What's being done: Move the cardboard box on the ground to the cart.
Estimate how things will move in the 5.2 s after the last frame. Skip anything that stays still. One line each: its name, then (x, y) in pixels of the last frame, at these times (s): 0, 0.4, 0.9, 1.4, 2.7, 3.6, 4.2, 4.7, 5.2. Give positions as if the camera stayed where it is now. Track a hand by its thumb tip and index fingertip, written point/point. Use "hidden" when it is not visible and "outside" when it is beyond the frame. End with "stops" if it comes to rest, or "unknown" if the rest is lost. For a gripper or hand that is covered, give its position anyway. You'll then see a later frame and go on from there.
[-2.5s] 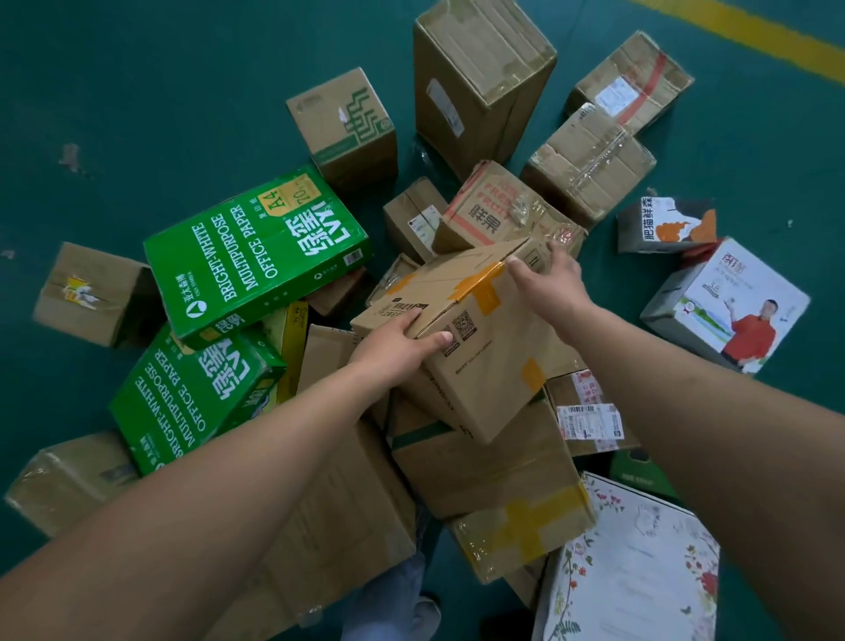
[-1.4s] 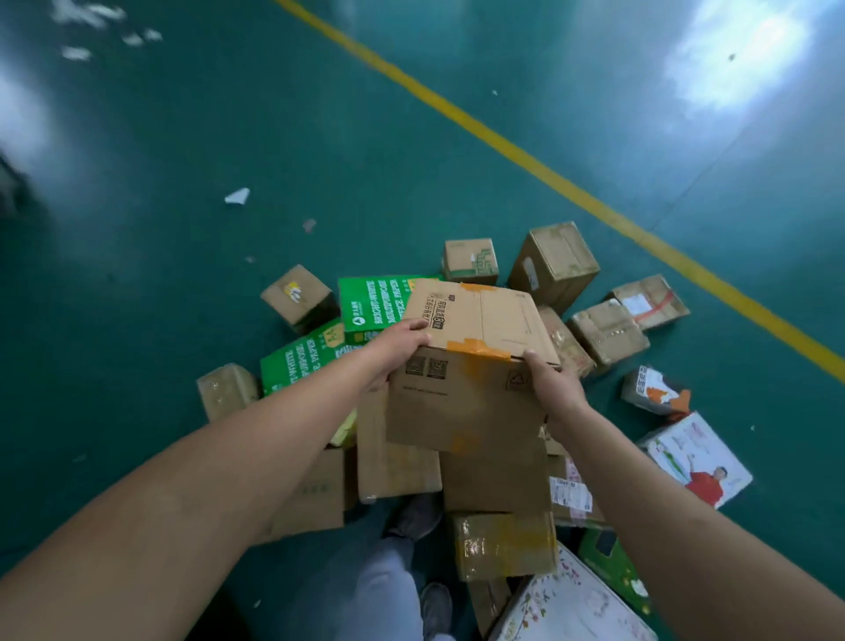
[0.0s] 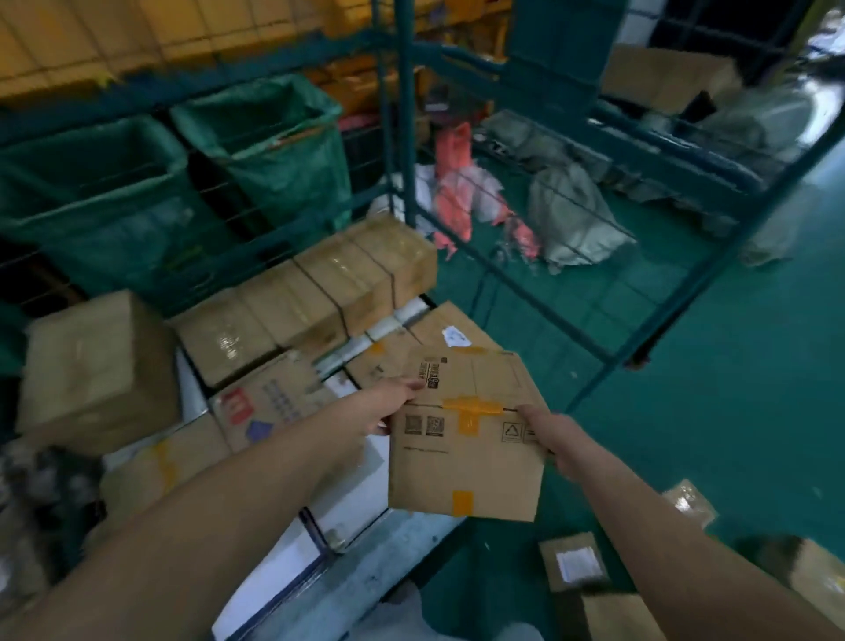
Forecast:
cardboard box with orange tape and QR codes: (465, 434) (394, 378) (361, 355) (354, 356) (363, 363) stops
plain cardboard box with clear tape: (99, 370) (99, 370) (99, 370) (99, 370) (99, 370) (100, 366) (290, 295) (438, 284) (420, 303)
left hand: (416, 391)/(429, 385) (348, 388)/(358, 373) (357, 391)/(344, 377) (353, 406)/(340, 383) (97, 419)/(67, 444) (56, 392)/(39, 412) (291, 331)/(279, 335) (438, 307)/(425, 316) (430, 346)/(413, 329)
right hand: (522, 412)/(526, 429) (429, 359)/(443, 364) (405, 355)/(413, 341) (401, 366)/(401, 342) (145, 404)/(159, 393) (147, 366)/(172, 362) (343, 292)/(341, 284) (481, 275)/(477, 274) unknown

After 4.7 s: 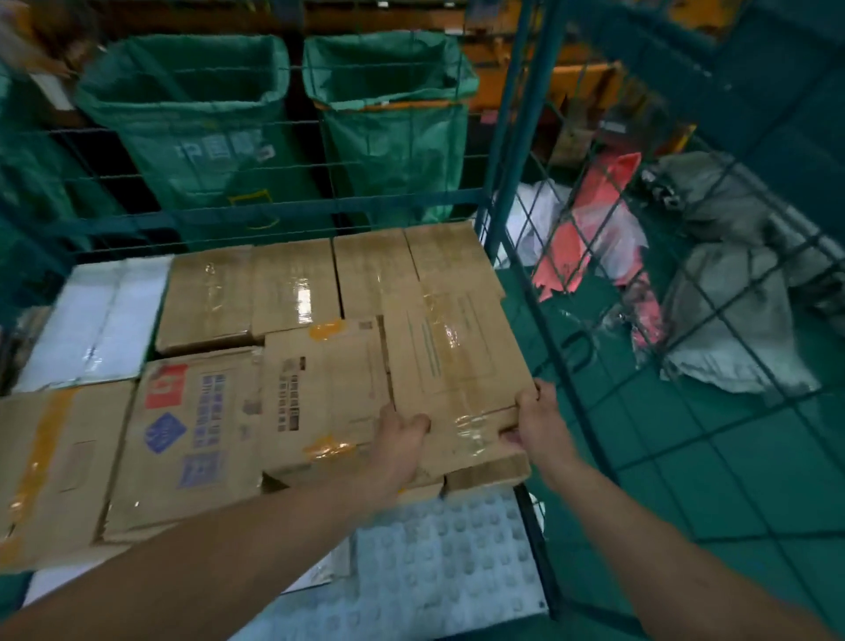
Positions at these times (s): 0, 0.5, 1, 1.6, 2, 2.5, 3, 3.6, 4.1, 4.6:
plain cardboard box with clear tape: (456, 373) (439, 374) (437, 374) (435, 363) stops
left hand: (428, 413)/(412, 410) (417, 441)/(410, 402) (423, 423)/(416, 413) (390, 328)/(386, 320) (470, 279)/(461, 277) (789, 636)/(781, 635) unknown

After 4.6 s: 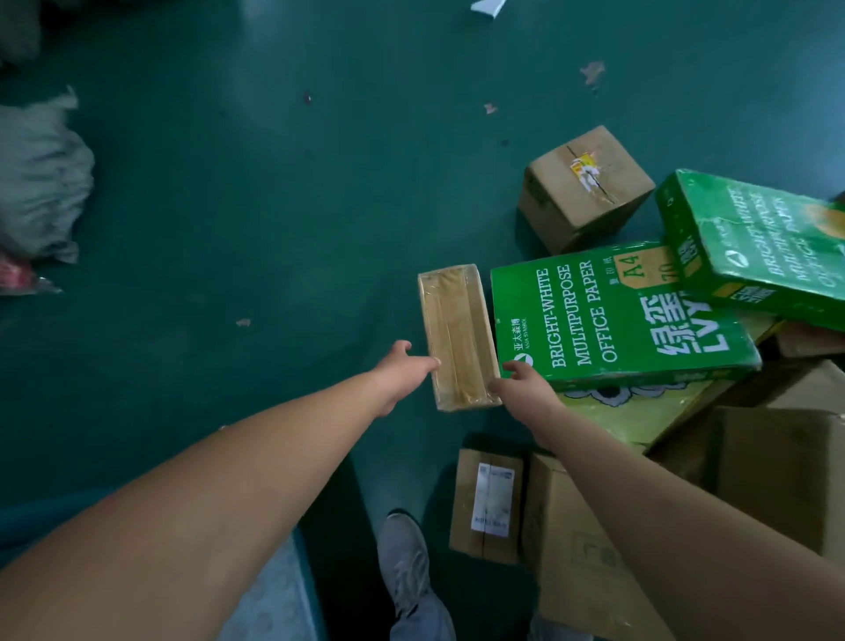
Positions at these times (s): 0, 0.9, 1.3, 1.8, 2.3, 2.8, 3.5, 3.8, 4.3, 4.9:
narrow taped cardboard box: (458, 337) (448, 403) outside hidden hidden hidden hidden outside hidden outside
left hand: (439, 359)/(407, 341) (417, 393)/(379, 396) outside unknown
right hand: (494, 384)/(504, 364) (429, 381)/(475, 368) unknown

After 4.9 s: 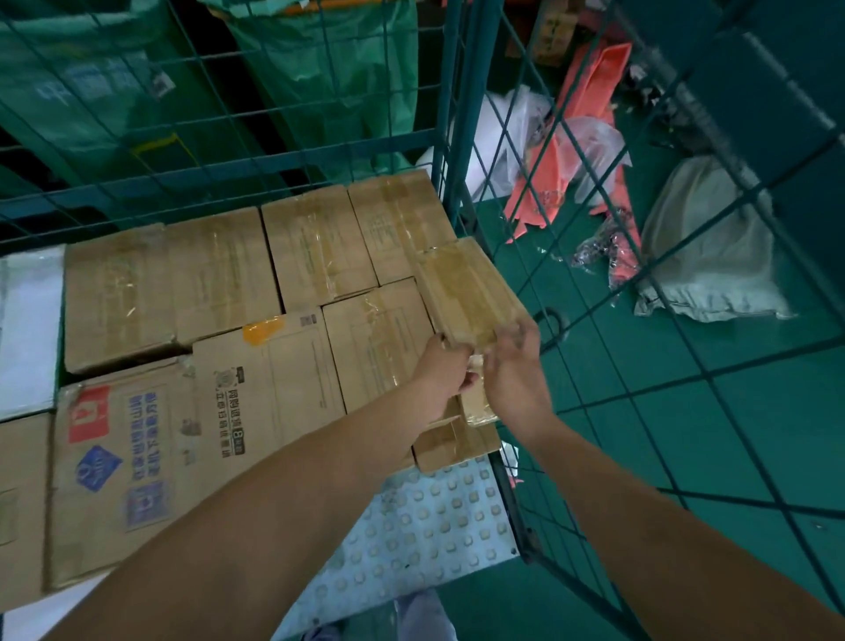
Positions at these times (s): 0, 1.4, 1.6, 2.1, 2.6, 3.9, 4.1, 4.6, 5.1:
narrow taped cardboard box: (473, 317) (472, 348) (447, 366) (447, 366) (447, 366) hidden hidden hidden hidden
left hand: (468, 349)/(448, 336) (454, 405)/(456, 415) (391, 376)/(387, 380) outside outside unknown
right hand: (491, 354)/(495, 331) (480, 408)/(483, 389) (425, 395)/(436, 378) outside/(1, 483) outside unknown

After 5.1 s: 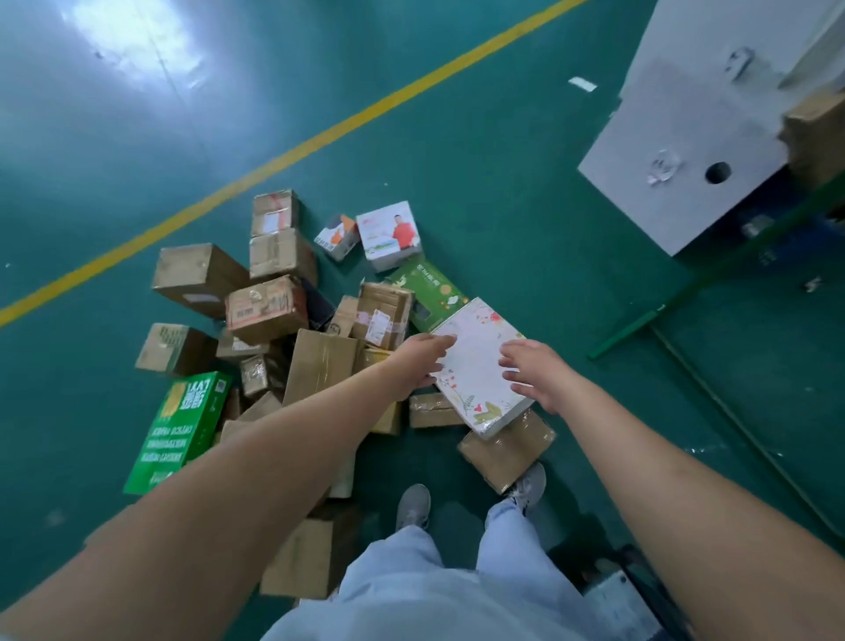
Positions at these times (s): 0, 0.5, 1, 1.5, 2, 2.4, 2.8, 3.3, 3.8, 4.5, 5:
green A4 office paper box: (178, 431) (178, 431) (178, 431) (178, 431) (178, 431) (178, 431) (178, 431) (178, 431) (178, 431) (166, 443) (159, 460)
left hand: (457, 338)/(446, 345) (475, 360)/(466, 370) (470, 376)/(463, 383) (408, 345)/(404, 355) (343, 362)/(346, 373) (284, 443)/(290, 451) (202, 511)/(213, 512) (146, 544)/(163, 546) (150, 508)/(169, 516) (132, 504)/(141, 510) (129, 533)/(133, 534)
right hand: (502, 349)/(500, 351) (528, 361)/(525, 366) (507, 389)/(506, 393) (428, 353)/(428, 357) (353, 364)/(354, 368) (304, 420)/(303, 427) (212, 490)/(215, 492) (147, 520)/(156, 520) (166, 487)/(175, 483) (169, 474)/(176, 470) (146, 470)/(179, 460)

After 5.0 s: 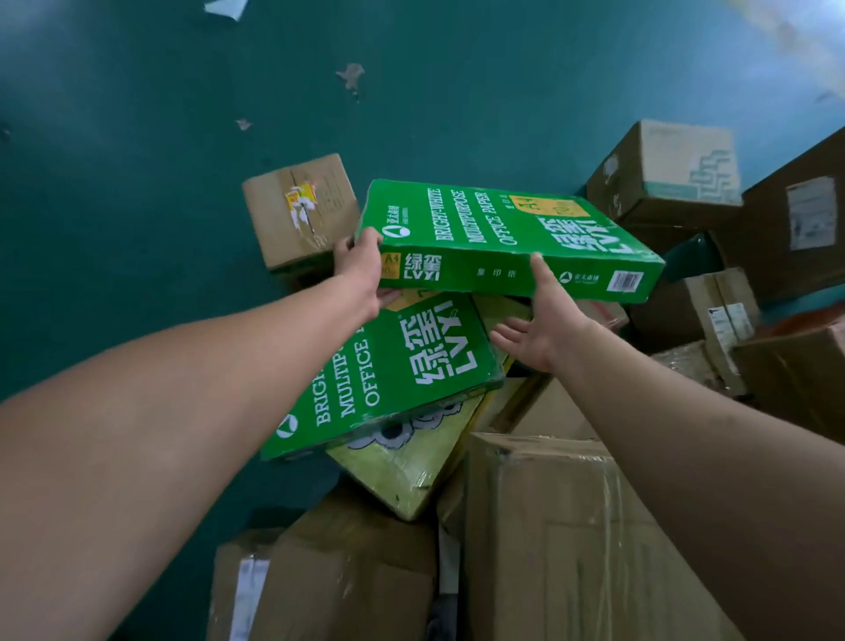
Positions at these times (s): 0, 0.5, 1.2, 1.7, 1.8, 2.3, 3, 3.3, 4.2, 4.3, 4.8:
green A4 office paper box: (504, 238) (105, 15) hidden hidden hidden hidden hidden hidden hidden hidden hidden
left hand: (377, 242)/(374, 244) outside unknown

